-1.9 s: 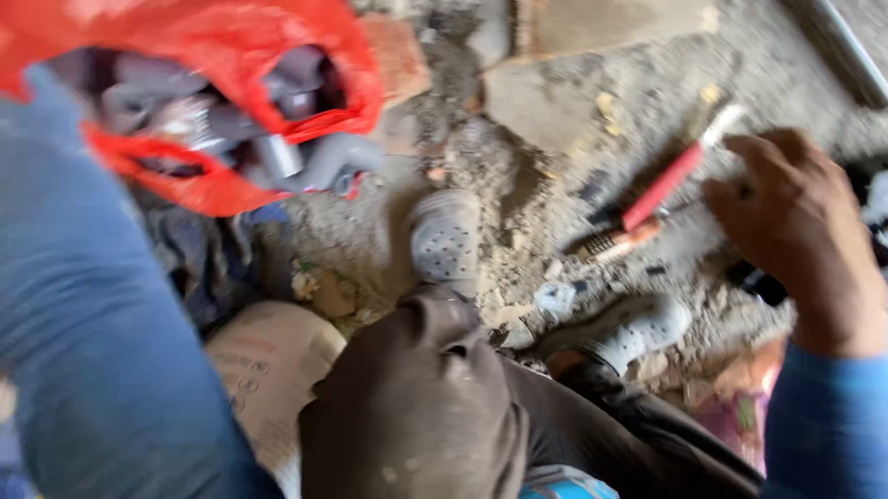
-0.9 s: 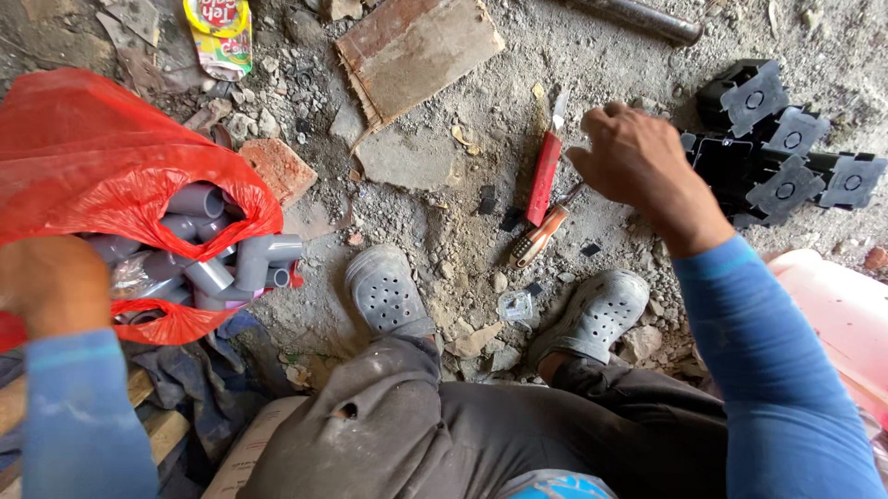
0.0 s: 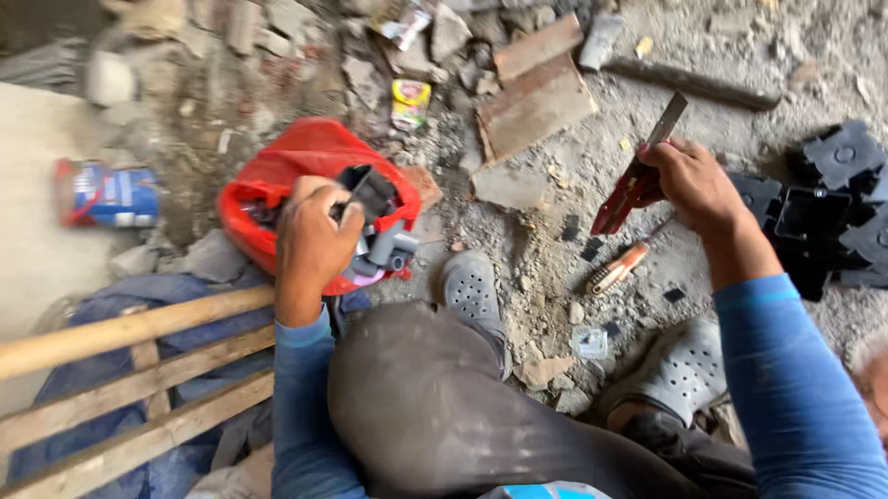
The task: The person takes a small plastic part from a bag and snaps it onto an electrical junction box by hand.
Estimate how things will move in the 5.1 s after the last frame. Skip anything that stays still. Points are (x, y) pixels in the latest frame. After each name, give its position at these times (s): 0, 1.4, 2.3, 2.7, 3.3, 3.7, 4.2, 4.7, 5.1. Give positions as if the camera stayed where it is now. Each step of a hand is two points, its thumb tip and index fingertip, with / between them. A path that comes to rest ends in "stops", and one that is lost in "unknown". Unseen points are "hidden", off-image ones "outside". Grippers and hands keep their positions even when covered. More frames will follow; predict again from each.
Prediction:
red utility knife: (638, 169) (532, 139) (479, 141) stops
black plastic junction box: (366, 191) (466, 139) stops
left hand: (354, 206)/(345, 200) (462, 139)/(445, 120) (476, 169)/(467, 99) (454, 151)/(469, 99) (449, 112)/(457, 96) (452, 109)/(456, 96) (448, 107)/(452, 91) (441, 110)/(454, 95) (447, 116)/(461, 99)
right hand: (642, 151)/(627, 166) (528, 145)/(533, 152) (480, 155)/(496, 158) (482, 154)/(498, 164) (473, 151)/(491, 158) (480, 151)/(493, 158) (484, 153)/(495, 155) (478, 156)/(494, 158) (474, 153)/(490, 156)

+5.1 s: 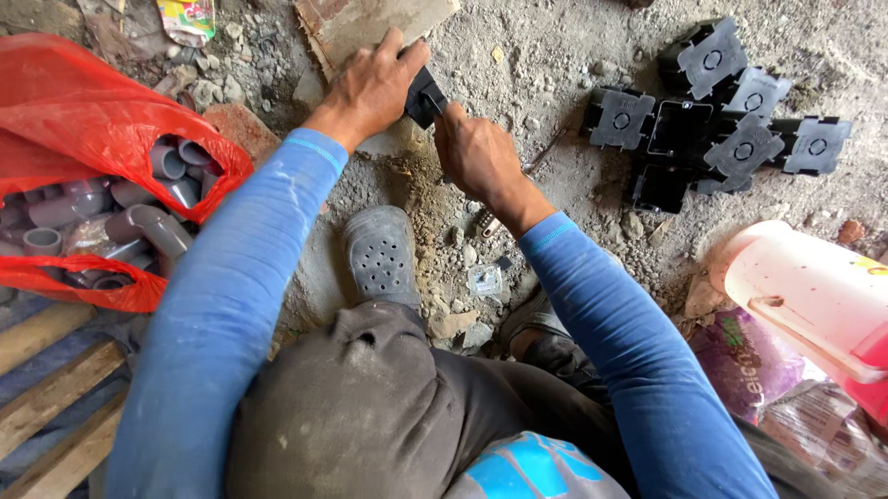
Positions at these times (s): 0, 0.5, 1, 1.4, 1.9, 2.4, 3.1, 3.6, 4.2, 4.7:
red utility knife: (438, 109) (446, 123) (454, 136) (457, 120) (459, 119) (462, 117) (496, 145) (474, 110) (457, 120) (455, 123)
black plastic junction box: (423, 97) (440, 101) (434, 119) (424, 90) (425, 86) (403, 85) (439, 111) (431, 91) (433, 93) (439, 98)
left hand: (400, 68)/(417, 49) (426, 74)/(425, 65) (416, 89)/(427, 70) (410, 115)/(413, 39) (443, 112)/(415, 30) (365, 44)/(402, 65) (417, 142)/(421, 69) (429, 126)/(439, 52) (446, 78)/(435, 52) (458, 87)/(436, 43)
right hand: (437, 122)/(453, 126) (449, 134)/(455, 144) (447, 147)/(463, 152) (450, 134)/(466, 151) (441, 141)/(454, 145) (455, 126)/(458, 149) (475, 98)/(471, 98) (473, 116)/(474, 130) (453, 136)/(471, 140) (455, 136)/(466, 154)

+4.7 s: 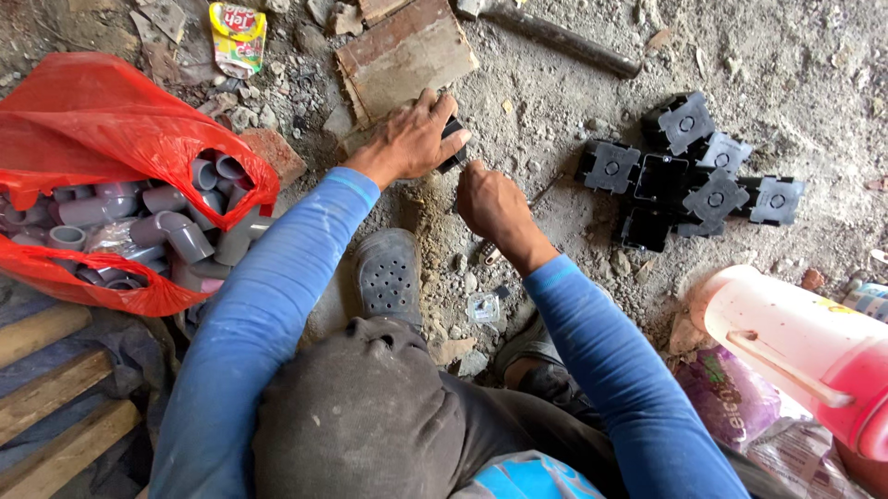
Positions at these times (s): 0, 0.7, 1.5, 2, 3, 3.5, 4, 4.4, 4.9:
red utility knife: (465, 164) (468, 159) (473, 154) (474, 150) (467, 147) (463, 145) (464, 148) (467, 146) hidden
left hand: (469, 134)/(451, 97) (459, 146)/(436, 126) (437, 121)/(420, 135) (444, 126)/(433, 130) (438, 113)/(428, 122) (448, 117)/(435, 132) (452, 124)/(440, 143) stops
right hand: (464, 175)/(473, 192) (464, 184)/(475, 197) (472, 165)/(487, 178) (468, 163)/(479, 178) (468, 153)/(476, 165) (464, 159)/(476, 170) (465, 160)/(478, 173) (467, 163)/(474, 180) (463, 164)/(473, 171)

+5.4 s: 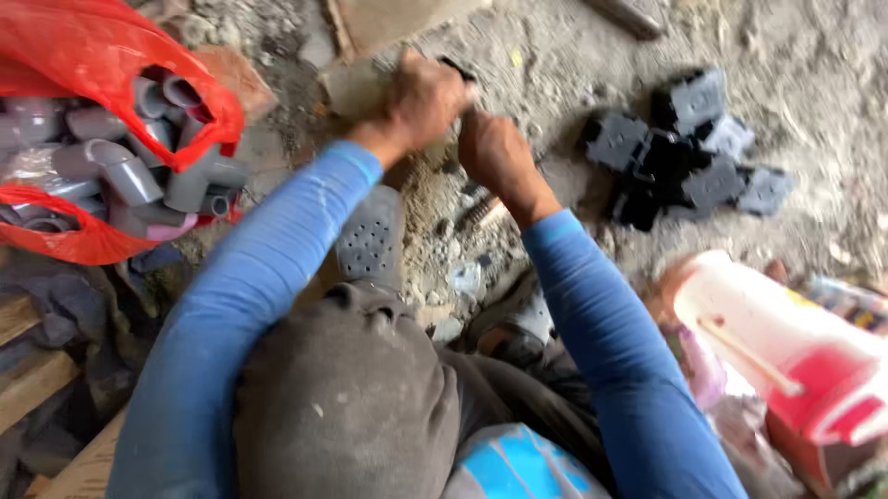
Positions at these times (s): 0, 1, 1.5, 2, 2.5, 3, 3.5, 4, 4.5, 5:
black plastic junction box: (457, 78) (456, 71) (456, 79) (464, 94) (471, 102) (476, 116) (478, 114) (484, 102) (477, 120) (472, 84)
left hand: (476, 86)/(457, 94) (458, 47)/(461, 21) (462, 66)/(468, 47) (437, 125)/(482, 50) (441, 128)/(484, 59) (460, 115)/(485, 76) (472, 97)/(490, 71) (476, 106)/(489, 87) (458, 122)/(478, 95) (482, 138)/(482, 58)
right hand: (470, 123)/(476, 136) (484, 123)/(494, 150) (487, 121)/(499, 145) (483, 126)/(494, 143) (475, 132)/(487, 147) (477, 139)/(486, 152) (482, 140)/(487, 146) (482, 147)/(488, 157) (477, 154)/(488, 154) (523, 135)/(527, 137)

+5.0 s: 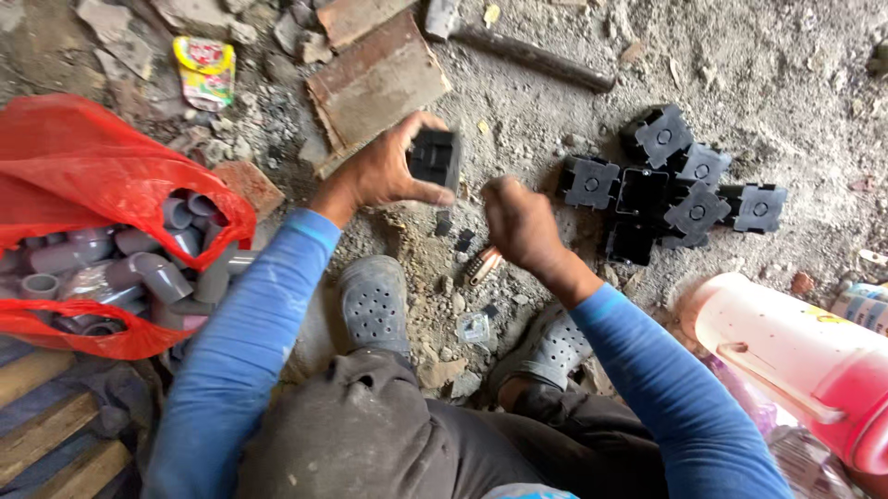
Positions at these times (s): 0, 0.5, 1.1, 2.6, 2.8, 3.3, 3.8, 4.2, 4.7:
red utility knife: hidden (499, 199) (458, 173) hidden (453, 184) (467, 170) (456, 180) (462, 182) (468, 185)
black plastic junction box: (434, 158) (451, 161) (433, 168) (443, 165) (440, 177) (437, 159) (445, 169) (452, 161) (470, 157)
left hand: (448, 203)/(443, 135) (461, 200)/(433, 123) (438, 199)/(413, 148) (431, 182)/(430, 135) (438, 200)/(427, 143) (456, 200)/(423, 124) (454, 206)/(434, 135) (434, 172)/(445, 122) (451, 151)/(465, 112)
right hand: (488, 194)/(492, 196) (468, 169)/(474, 156) (458, 186)/(472, 193) (465, 191)/(469, 210) (457, 196)/(464, 209) (460, 184)/(474, 192) (445, 201)/(460, 208) (446, 196)/(453, 200) (469, 196)/(479, 206)

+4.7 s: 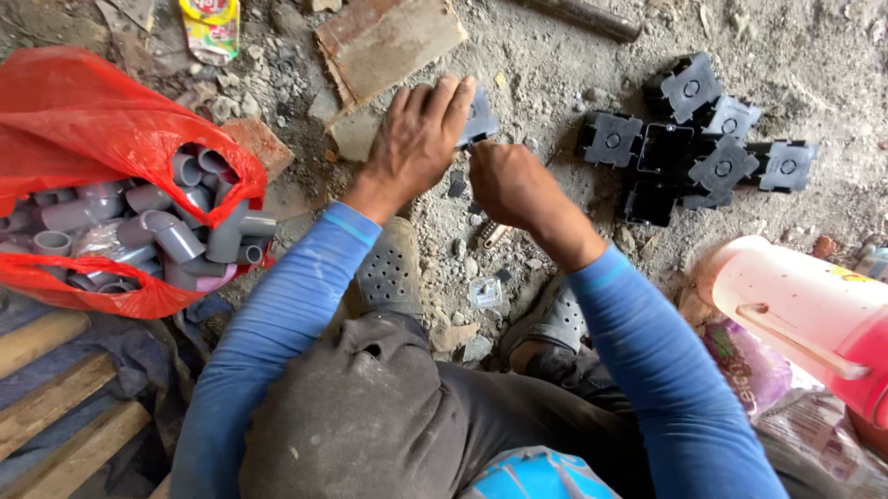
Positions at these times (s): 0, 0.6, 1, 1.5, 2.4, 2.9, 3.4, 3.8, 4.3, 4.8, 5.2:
red utility knife: (473, 148) (488, 129) (546, 123) (562, 146) stops
black plastic junction box: (475, 118) (453, 99) (405, 126) (451, 186) (446, 207) (454, 221) (396, 217) (391, 216) (421, 209) (417, 195) (387, 185)
left hand: (454, 111)/(468, 67) (429, 118)/(418, 50) (372, 119)/(410, 106) (466, 212)/(453, 180) (433, 235)/(449, 193) (427, 239)/(450, 209) (383, 178)/(400, 182) (404, 207)/(407, 191) (413, 189)/(440, 184) (405, 174)/(432, 177) (377, 162)/(403, 158)
right hand: (474, 161)/(485, 171) (496, 150)/(511, 157) (524, 134)/(547, 115) (471, 175)/(466, 145) (467, 208)/(464, 179) (471, 188)/(469, 201) (426, 221)/(435, 237) (426, 209)/(432, 212) (459, 187)/(467, 194) (459, 198)/(477, 188) (430, 194)/(446, 190)

